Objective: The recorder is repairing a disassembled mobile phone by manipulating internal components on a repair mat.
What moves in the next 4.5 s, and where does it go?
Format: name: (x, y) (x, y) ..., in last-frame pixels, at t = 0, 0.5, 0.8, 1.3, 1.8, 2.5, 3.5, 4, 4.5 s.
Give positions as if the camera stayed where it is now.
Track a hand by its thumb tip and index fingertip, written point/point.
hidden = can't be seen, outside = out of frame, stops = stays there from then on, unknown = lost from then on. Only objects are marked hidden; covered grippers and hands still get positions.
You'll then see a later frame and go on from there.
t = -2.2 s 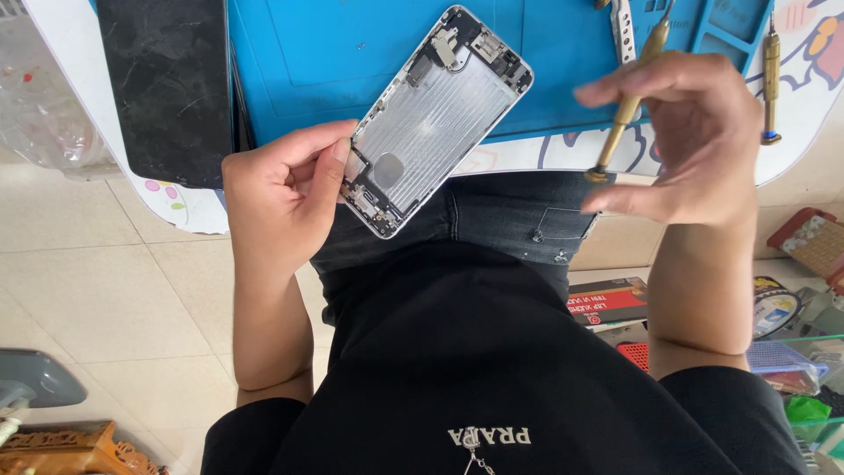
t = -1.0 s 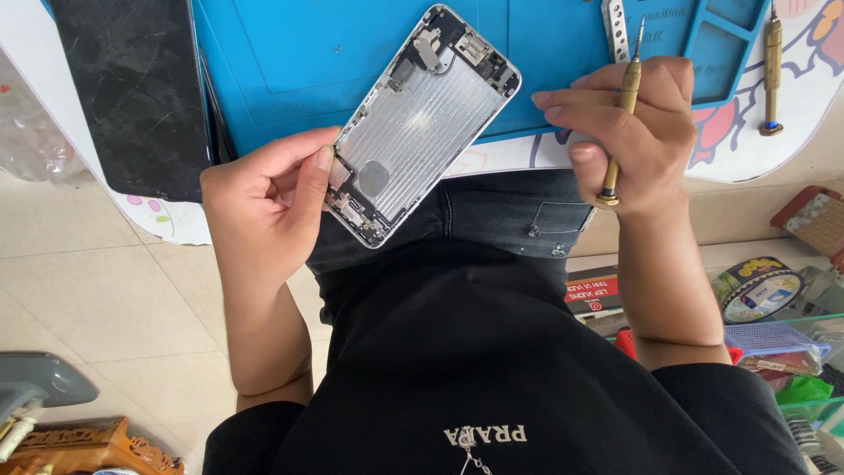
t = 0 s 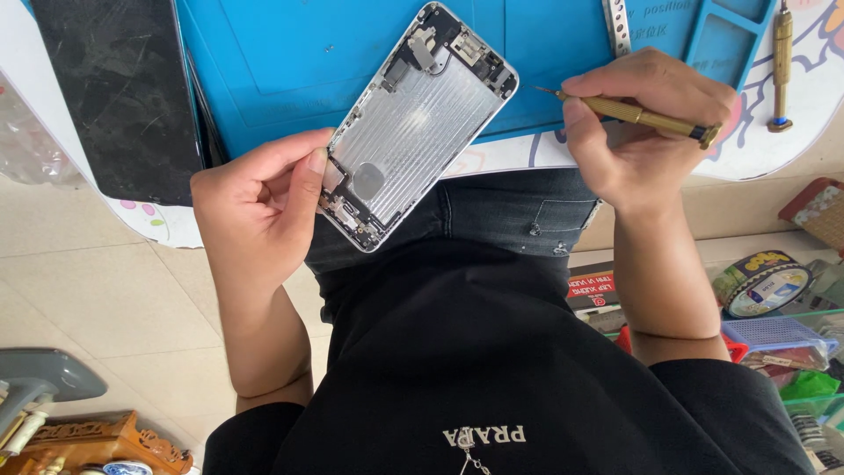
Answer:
gold precision screwdriver: (630, 113) (624, 115) (611, 124) (596, 129) (599, 127) (647, 146) (416, 156) (424, 171) (414, 168)
right hand: (578, 97)/(579, 95) (573, 102)/(574, 95) (570, 106)/(568, 91) (568, 113)/(559, 92) (569, 110)/(558, 92) (610, 134)/(641, 118) (425, 157)/(413, 142) (404, 173)/(404, 151) (398, 164)/(399, 150)

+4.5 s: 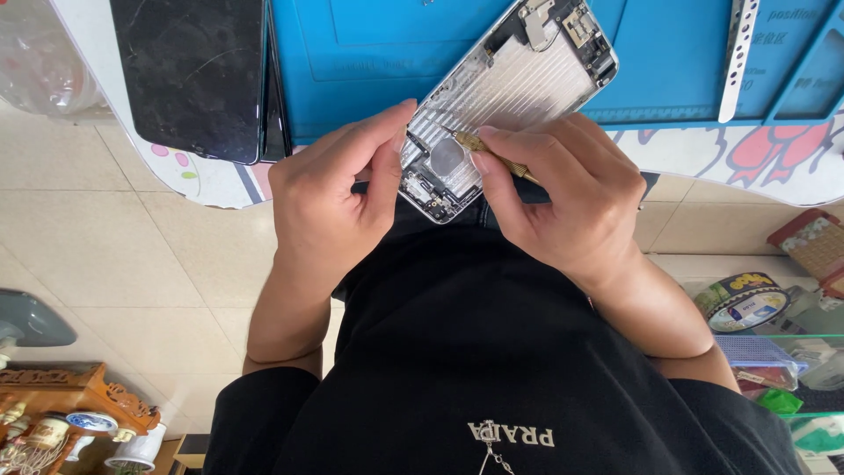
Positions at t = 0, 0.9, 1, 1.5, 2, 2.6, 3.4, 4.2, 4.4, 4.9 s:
silver phone rear housing: (502, 96) (501, 93) (502, 93) (504, 93) (504, 94) (502, 97) (492, 90) (481, 88) (481, 88) (473, 89)
gold precision screwdriver: (501, 157) (504, 154) (504, 152) (504, 153) (502, 154) (496, 162) (487, 157) (475, 159) (475, 161) (463, 163)
left hand: (399, 130)/(407, 101) (401, 133)/(409, 102) (401, 133)/(409, 102) (400, 134)/(411, 101) (403, 133)/(411, 102) (402, 134)/(404, 103) (392, 129)/(392, 100) (384, 129)/(388, 104) stops
right hand: (480, 150)/(492, 136) (481, 144)/(494, 132) (481, 144)/(494, 131) (481, 142)/(494, 129) (475, 145)/(493, 128) (471, 153)/(484, 148) (477, 155)/(479, 148) (472, 155)/(480, 141) (469, 153)/(477, 137) (459, 157)/(465, 146)

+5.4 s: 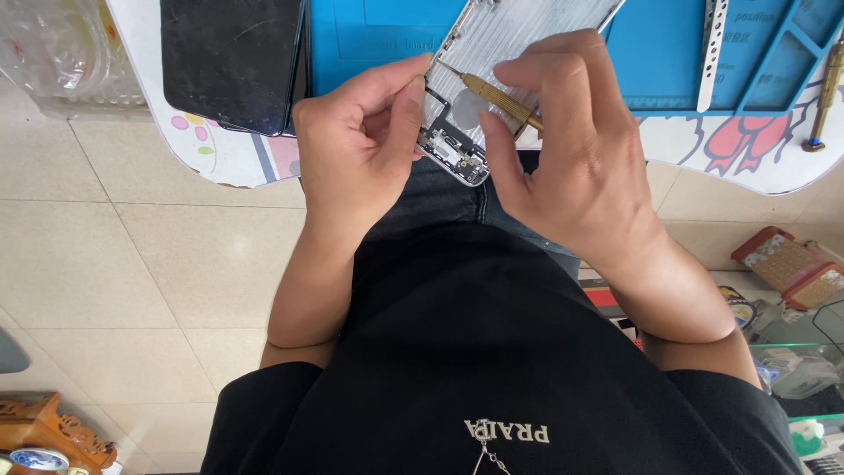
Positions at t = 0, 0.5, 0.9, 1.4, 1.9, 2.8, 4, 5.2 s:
silver phone rear housing: (509, 44) (509, 39) (506, 37) (506, 37) (508, 35) (561, 76) (542, 87) (542, 87)
gold precision screwdriver: (505, 103) (507, 100) (507, 105) (511, 104) (520, 109) (710, 103) (588, 6) (579, 13)
left hand: (417, 83)/(427, 56) (420, 81)/(426, 52) (419, 83)/(426, 53) (424, 82)/(430, 54) (427, 83)/(434, 56) (493, 63)/(510, 44) (431, 48)/outside (474, 6)/outside
right hand: (499, 102)/(522, 79) (492, 95)/(512, 82) (495, 104)/(513, 86) (502, 99)/(521, 99) (509, 99)/(529, 96) (724, 94)/(731, 86) (568, 1)/outside (574, 17)/outside

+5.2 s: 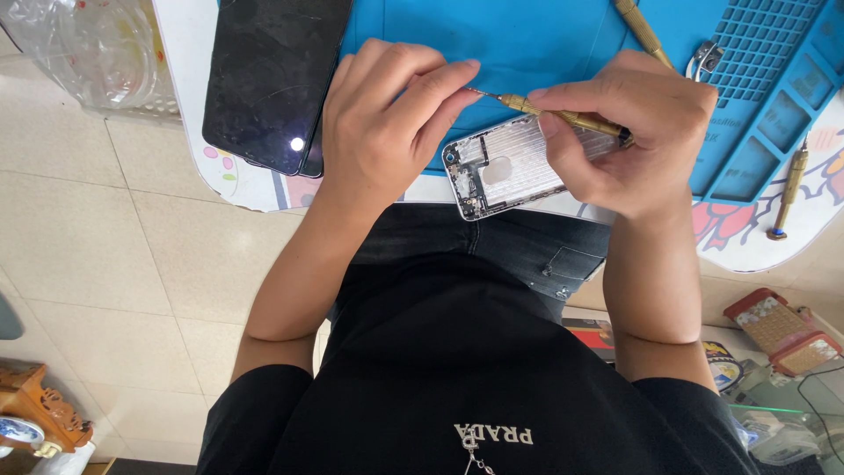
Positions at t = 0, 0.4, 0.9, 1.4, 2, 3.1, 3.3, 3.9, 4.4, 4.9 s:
gold precision screwdriver: (558, 113) (560, 111) (566, 99) (561, 114) (561, 139) (563, 136) (563, 137) (561, 136) (626, 117) (615, 201)
left hand: (478, 97)/(471, 70) (471, 97)/(462, 82) (468, 100)/(471, 75) (472, 97)/(461, 82) (474, 133)/(460, 109) (478, 133)/(468, 110) (478, 133)/(469, 110) (480, 132)/(469, 107) (511, 214)/(487, 102) (509, 232)/(481, 123)
right hand: (555, 114)/(549, 96) (557, 113)/(551, 95) (560, 102)/(556, 90) (557, 116)/(552, 100) (545, 134)/(552, 115) (544, 131)/(552, 117) (545, 131)/(550, 116) (543, 133)/(549, 116) (607, 133)/(623, 110) (610, 201)/(620, 193)

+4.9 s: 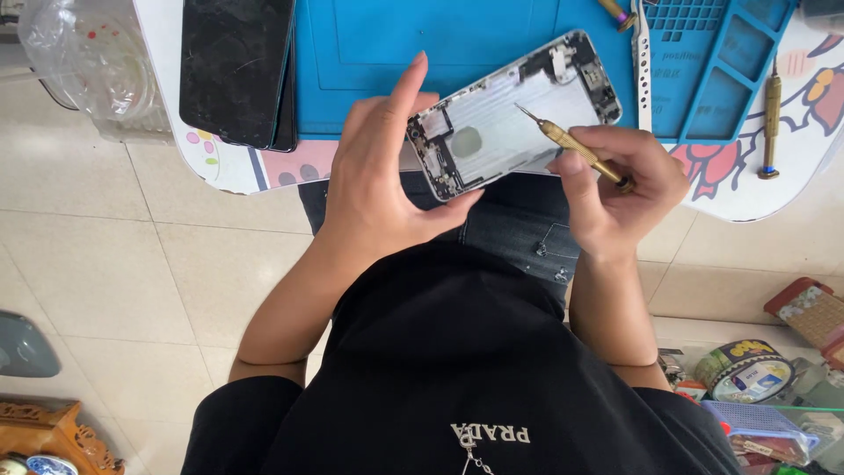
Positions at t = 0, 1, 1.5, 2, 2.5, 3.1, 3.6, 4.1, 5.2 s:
silver phone rear housing: (514, 116) (510, 146) stops
gold precision screwdriver: (578, 149) (582, 98) (570, 98) (564, 105) (563, 104) (563, 104) (563, 104) (560, 105) (541, 116)
left hand: (474, 192)/(414, 70) (473, 210)/(448, 113) (448, 156)/(441, 121) (426, 142)/(449, 127) (422, 143)/(432, 129) (405, 149)/(440, 127) (428, 138)/(438, 126) stops
right hand: (572, 148)/(583, 141) (574, 101)/(590, 86) (569, 95)/(581, 71) (562, 101)/(577, 82) (564, 101)/(579, 85) (568, 105)/(579, 84) (563, 107)/(582, 83) (562, 107)/(581, 83) (539, 117)/(550, 98)

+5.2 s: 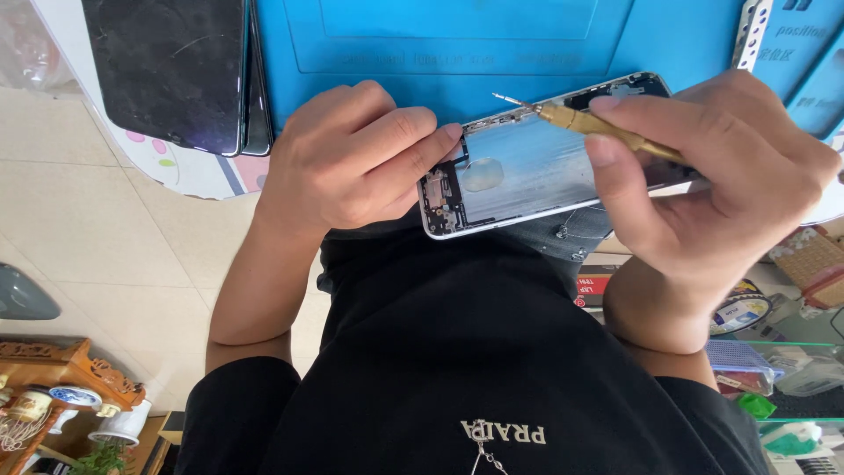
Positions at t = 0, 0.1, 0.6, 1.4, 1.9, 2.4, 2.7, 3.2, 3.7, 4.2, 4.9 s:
gold precision screwdriver: (609, 133) (604, 147) (559, 172) (546, 167) (539, 171) (540, 174) (552, 171) (656, 129) (688, 6) (646, 9) (666, 33)
tiny metal screw: hidden hidden hidden hidden hidden hidden hidden hidden (494, 57) (499, 53) outside
left hand: (446, 141)/(455, 130) (445, 141)/(451, 128) (443, 136)/(443, 127) (449, 118)/(419, 123) (445, 124)/(424, 126) (440, 126)/(422, 132) (440, 127)/(422, 132) (437, 141)/(429, 140) (450, 149)/(419, 150) (452, 149)/(426, 148) (451, 148)/(431, 147)
right hand: (606, 136)/(626, 109) (595, 148)/(612, 131) (539, 151)/(540, 137) (531, 154)/(533, 141) (520, 154)/(521, 141) (522, 160)/(526, 146) (529, 162)/(534, 147) (631, 131)/(638, 136) (650, 42)/(651, 32) (626, 11)/(599, 19) (625, 24)/outside

